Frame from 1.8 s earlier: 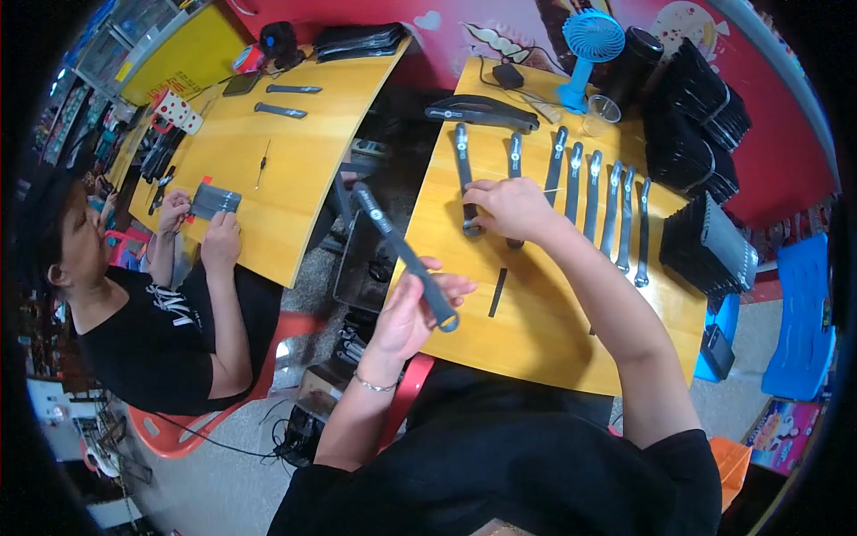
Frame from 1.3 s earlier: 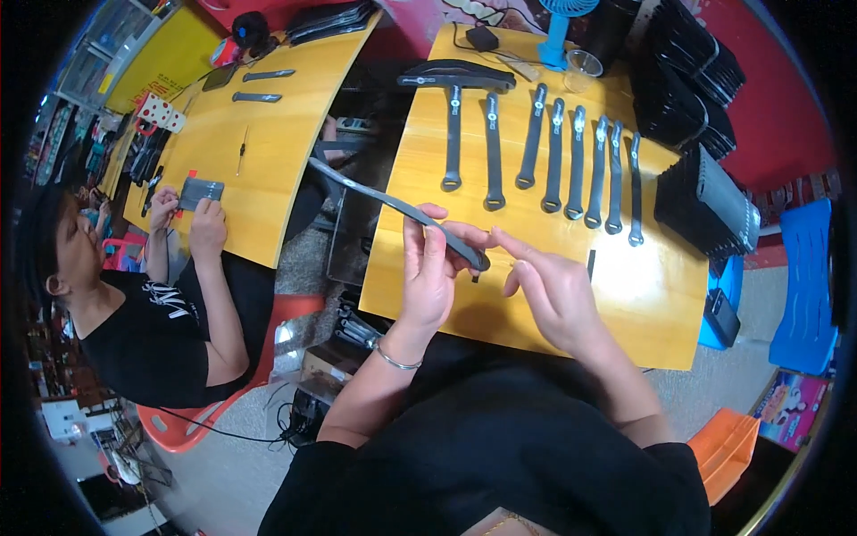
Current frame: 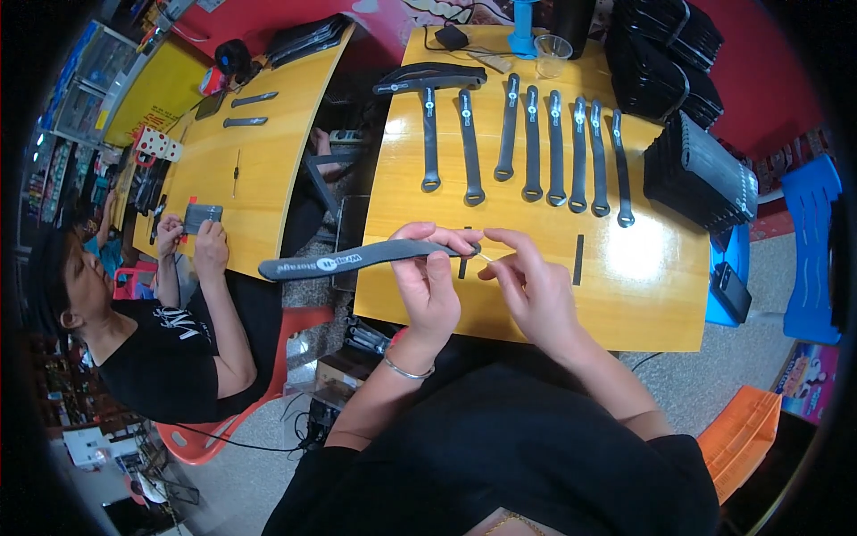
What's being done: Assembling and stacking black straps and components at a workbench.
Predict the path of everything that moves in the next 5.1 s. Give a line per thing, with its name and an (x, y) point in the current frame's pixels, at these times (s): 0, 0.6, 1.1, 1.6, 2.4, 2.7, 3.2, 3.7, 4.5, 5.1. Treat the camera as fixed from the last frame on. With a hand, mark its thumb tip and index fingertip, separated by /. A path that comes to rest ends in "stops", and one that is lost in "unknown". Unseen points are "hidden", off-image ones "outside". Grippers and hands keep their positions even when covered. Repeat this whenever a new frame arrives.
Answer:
black strap with white logo: (371, 255) (372, 223) (401, 265) (411, 284) (410, 302) (413, 311) (413, 312) (404, 311) (430, 177) (408, 180)
black strap with white logo: (371, 253) (372, 221) (401, 265) (411, 284) (410, 302) (413, 311) (413, 312) (404, 311) (430, 177) (408, 180)
thin wooden stick: (487, 259) (485, 247) (474, 253) (480, 254) (468, 263) (468, 264) (460, 257) (462, 254) (482, 254) (495, 254)
left hand: (440, 248)/(435, 220) (431, 227)/(415, 191) (446, 232)/(460, 236) (463, 239)/(475, 246) (451, 247)/(460, 258) (451, 250)/(460, 259) (451, 255)/(462, 262) (453, 254)/(464, 255) (488, 250)/(467, 256) (484, 246)/(475, 252)
right hand: (504, 263)/(497, 231) (501, 255)/(484, 234) (502, 262)/(483, 241) (493, 258)/(497, 248) (476, 263)/(478, 262) (475, 263)/(475, 261) (466, 261)/(465, 255) (495, 254)/(475, 235) (493, 258)/(486, 254) (495, 257)/(490, 240)

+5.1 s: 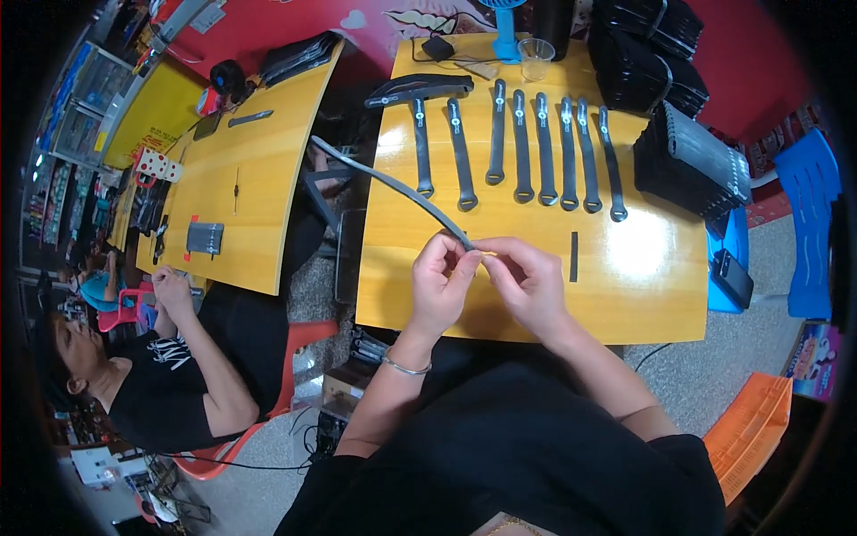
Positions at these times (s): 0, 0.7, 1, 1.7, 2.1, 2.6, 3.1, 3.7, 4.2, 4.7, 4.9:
black strap with white logo: (402, 189) (418, 197) (437, 224) (440, 241) (451, 239) (433, 248) (458, 261) (455, 269) (489, 288) (467, 282) (489, 264)
black strap with white logo: (402, 189) (418, 197) (437, 224) (440, 241) (451, 239) (433, 248) (458, 261) (463, 293) (533, 270) (467, 324) (495, 315)
thin wooden stick: (487, 253) (489, 242) (487, 275) hidden hidden (684, 229) stops
left hand: (479, 248)/(470, 255) (482, 250)/(467, 255) (475, 286)/(458, 286) (486, 305)/(480, 300) (500, 305)/(491, 301) (497, 310)/(486, 310) (485, 335)/(488, 304) (482, 326)/(494, 332) (470, 325)/(474, 319) (464, 282)/(482, 262) (485, 297)/(502, 292)
right hand: (490, 258)/(484, 242) (506, 235)/(498, 231) (509, 268)/(500, 263) (663, 219)/(665, 215) (644, 220)/(652, 202) (508, 296)/(490, 287) (480, 334)/(472, 319) (486, 321)/(451, 304) (555, 241)/(524, 232) (480, 327)/(454, 307) (488, 308)/(464, 284)

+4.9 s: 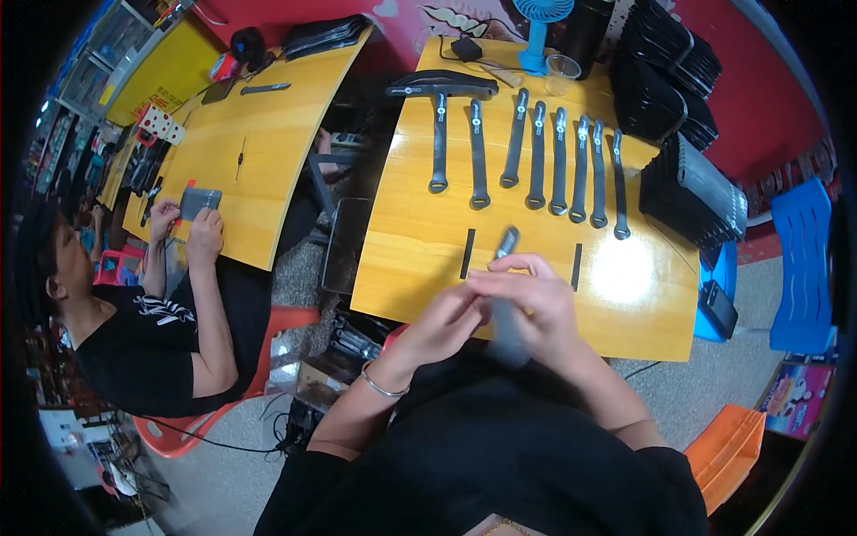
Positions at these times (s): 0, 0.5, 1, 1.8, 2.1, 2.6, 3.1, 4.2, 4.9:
black strap with white logo: (498, 261) (401, 323) (324, 299) (512, 286) (521, 256) (522, 245) stops
black strap with white logo: (503, 311) (583, 181) (395, 211) (402, 205) stops
left hand: (492, 293)/(507, 291) (395, 323)/(394, 337) (318, 313)/(339, 319) (477, 284)/(472, 279) (472, 244)/(477, 241) (464, 225)/(461, 213) (467, 227)/(465, 219) stops
right hand: (496, 303)/(478, 277) (623, 175)/(600, 148) (414, 211)/(386, 204) (578, 279)/(575, 274) (591, 266)/(586, 260) (592, 256)/(590, 253) (593, 245)/(598, 240) stops

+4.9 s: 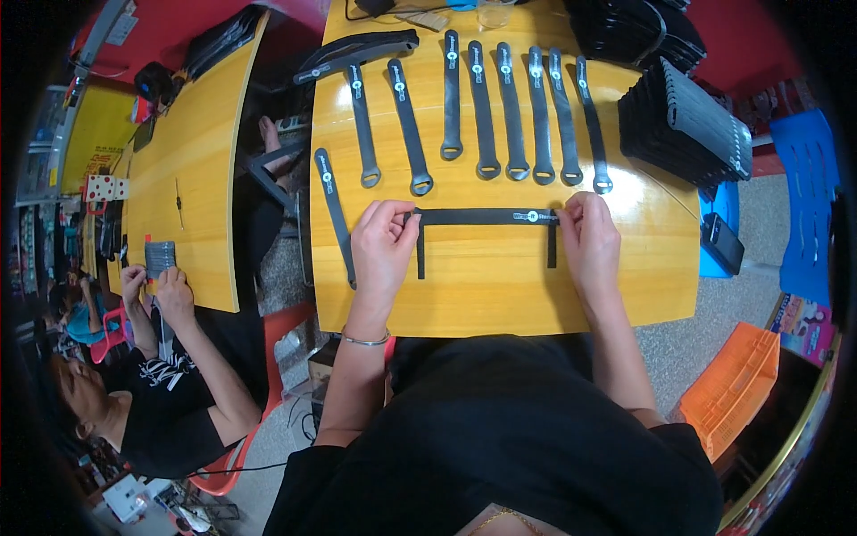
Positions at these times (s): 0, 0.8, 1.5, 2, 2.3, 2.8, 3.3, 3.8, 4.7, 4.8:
black strap with white logo: (337, 218) (337, 218) (318, 252) (477, 273) (472, 253) (484, 226) stops
left hand: (420, 215)/(413, 207) (413, 231)/(392, 201) (330, 248)/(331, 239) (430, 286)/(434, 272) (413, 256)/(419, 244) (408, 223)/(409, 210) stops
right hand: (568, 209)/(577, 202) (551, 257)/(564, 209) (491, 267)/(482, 226) (537, 263)/(530, 254) (554, 247)/(548, 237) (570, 227)/(571, 218) (572, 224)/(568, 213) (571, 224)/(568, 214) (570, 220)/(580, 203) (569, 221)/(580, 203)

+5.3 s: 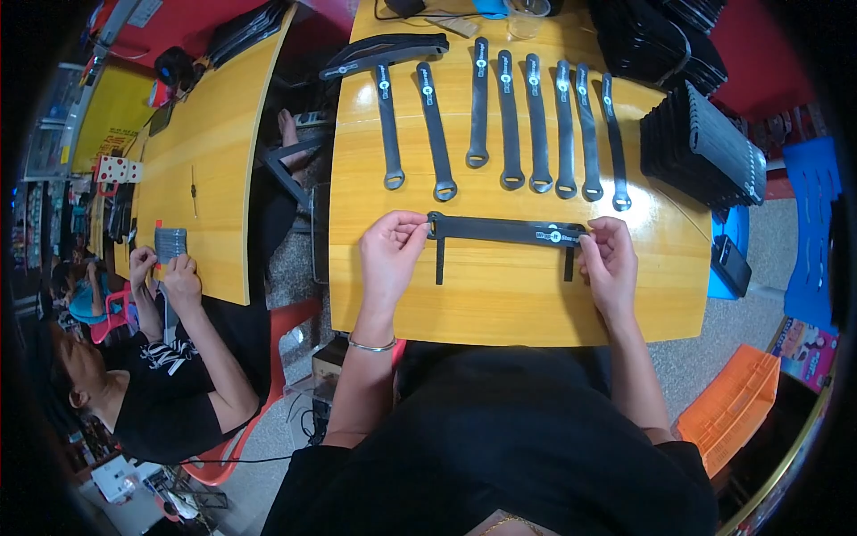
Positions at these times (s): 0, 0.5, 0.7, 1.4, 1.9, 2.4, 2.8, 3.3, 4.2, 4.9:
black strap with white logo: (388, 127) (388, 127) (388, 127) (388, 127) (388, 127) (388, 127) (388, 127) (388, 127) (340, 181) (482, 318)
left hand: (430, 224)/(428, 217) (427, 224)/(425, 218) (428, 223)/(426, 217) (427, 224)/(425, 217) (428, 224)/(425, 218) (426, 225)/(422, 220) (465, 250)/(467, 219) unknown
right hand: (586, 234)/(594, 222) (581, 233)/(591, 221) (580, 232)/(592, 222) (578, 231)/(590, 222) (579, 231)/(590, 220) (581, 233)/(594, 217) (568, 251)/(576, 224) (541, 287)/(565, 226) (596, 281)/(598, 248) (506, 320)/(501, 277)

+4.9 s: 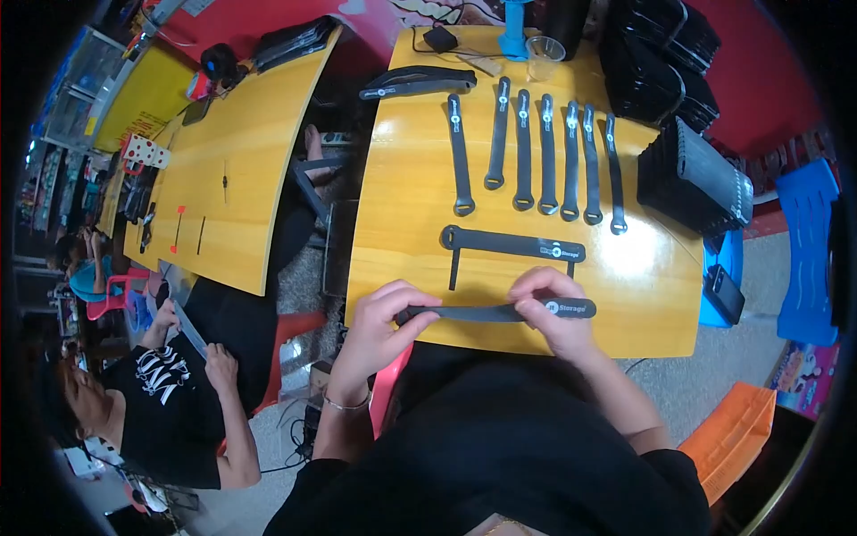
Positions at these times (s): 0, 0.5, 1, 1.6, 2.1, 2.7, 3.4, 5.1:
black strap with white logo: (493, 314) (516, 287) (521, 261) (512, 255) stops
left hand: (436, 313)/(440, 301) (449, 272)/(457, 259) (447, 246)/(447, 239) (448, 240)/(444, 237) stops
right hand: (513, 316)/(511, 278) (565, 295)/(563, 285) (584, 272)/(585, 262) (586, 261)/(588, 254) (584, 261)/(587, 252) (582, 260)/(586, 253) (578, 259)/(587, 254) (578, 255)/(594, 250)

